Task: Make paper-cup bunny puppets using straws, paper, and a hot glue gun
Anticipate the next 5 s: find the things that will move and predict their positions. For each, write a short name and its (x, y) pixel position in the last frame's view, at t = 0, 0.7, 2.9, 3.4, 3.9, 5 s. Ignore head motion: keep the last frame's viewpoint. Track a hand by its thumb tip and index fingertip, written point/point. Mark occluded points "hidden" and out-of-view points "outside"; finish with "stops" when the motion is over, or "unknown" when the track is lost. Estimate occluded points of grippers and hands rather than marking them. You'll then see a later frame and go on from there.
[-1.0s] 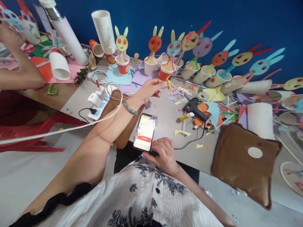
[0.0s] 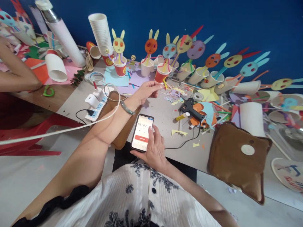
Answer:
smartphone: (143, 133) (151, 127) outside outside stops
yellow glue stick: (180, 118) (180, 118) (180, 118) (180, 118) (181, 116) (142, 120)
left hand: (165, 86)/(161, 88) (162, 88)/(160, 88) (166, 93)/(164, 92) (175, 102)/(175, 103) (170, 104)/(171, 106) (156, 94)/(158, 91)
right hand: (131, 150)/(149, 126) (143, 139)/(159, 120) (300, 182)/outside (215, 125)/(215, 118) (179, 118)/(180, 117) (180, 123)/(178, 119)

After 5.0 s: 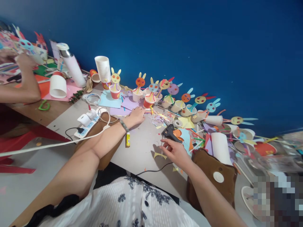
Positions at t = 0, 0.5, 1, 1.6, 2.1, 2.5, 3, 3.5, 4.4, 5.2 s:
red cup puppet with blue bunny face: (149, 101) (149, 101) (149, 101) (149, 101) (149, 101) (149, 101) (149, 101) (148, 101) (142, 99) (139, 98)
left hand: (143, 117)/(145, 114) (143, 118)/(143, 116) (143, 118)/(144, 116) (141, 114)/(145, 115) (140, 117)/(144, 116) (140, 113)/(142, 113) (141, 114)/(143, 112) (141, 114)/(143, 112) (141, 116)/(140, 113) (141, 115)/(139, 111)
right hand: (160, 146)/(159, 142) (161, 145)/(159, 144) (161, 146)/(158, 146) (159, 147)/(157, 147) (158, 146)/(157, 147) (158, 146)/(157, 147) (156, 147)/(155, 148) (150, 107)/(152, 103) (144, 101)/(146, 102) (141, 99)/(142, 100)

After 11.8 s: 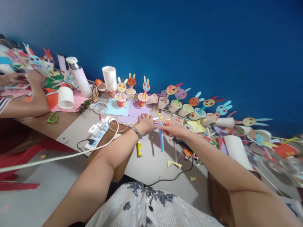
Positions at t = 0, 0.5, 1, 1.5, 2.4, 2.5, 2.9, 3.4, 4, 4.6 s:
bunch of blue, purple and pink straws: (161, 137) (158, 142) stops
white pen: (156, 119) (156, 119) (156, 119) (155, 121) (159, 113) (160, 111) (166, 112) (164, 114) (156, 110) (154, 113)
left hand: (157, 125)/(151, 117) (156, 125)/(150, 118) (149, 119)/(150, 118) (148, 119)/(149, 117) (154, 115)/(154, 115) (156, 114)/(157, 116) (162, 118)/(162, 116) (165, 118)/(163, 115) (151, 113)/(154, 113) (147, 116)/(149, 114)
right hand: (157, 128)/(162, 130) (168, 140)/(165, 136) (170, 119)/(170, 118) (172, 116)/(172, 117) (203, 138)/(206, 141) (209, 140)/(211, 143) (212, 141)/(212, 136) (170, 145)/(167, 142) (165, 144)/(164, 143) (165, 147)/(162, 147)

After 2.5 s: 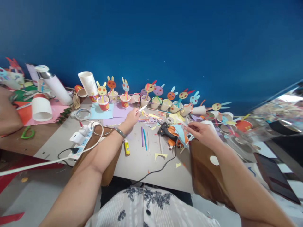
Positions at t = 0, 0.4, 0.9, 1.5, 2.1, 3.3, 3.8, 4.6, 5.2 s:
bunch of blue, purple and pink straws: (144, 138) (144, 138) (144, 138) (144, 138) (144, 138) (146, 134) (145, 130) (151, 129) (153, 128)
white pen: (142, 109) (145, 109) (143, 111) (138, 108) (137, 112) (134, 114) stops
left hand: (138, 112)/(140, 113) (144, 115)/(143, 113) (146, 115)/(145, 112) (135, 112)/(138, 112) (131, 116)/(134, 113) (145, 136)/(142, 134) (148, 128)/(146, 128) (156, 125)/(151, 125) (157, 126)/(155, 128)
right hand: (184, 128)/(187, 130) (189, 129)/(188, 124) (154, 139)/(152, 136) (150, 139)/(150, 138) (151, 141)/(149, 142) (147, 146)/(149, 147) (151, 144)/(152, 146) (151, 135)/(152, 138) (151, 132)/(150, 138)

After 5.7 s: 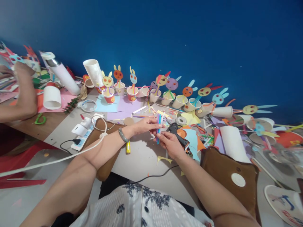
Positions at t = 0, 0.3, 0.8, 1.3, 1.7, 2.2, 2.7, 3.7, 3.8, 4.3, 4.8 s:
bunch of blue, purple and pink straws: (159, 128) (159, 127) (159, 126) (158, 125) (159, 123) (159, 122) (159, 123) (157, 122) (157, 122) (155, 123) (154, 121)
left hand: (165, 127)/(164, 129) (165, 125)/(165, 129) (165, 123)/(167, 128) (162, 120)/(157, 120) (160, 115)/(154, 117) (156, 111)/(152, 117) (161, 116)/(161, 117) (162, 117)/(163, 121) (162, 116)/(164, 120) (162, 119)/(161, 123) (160, 118)/(159, 116)

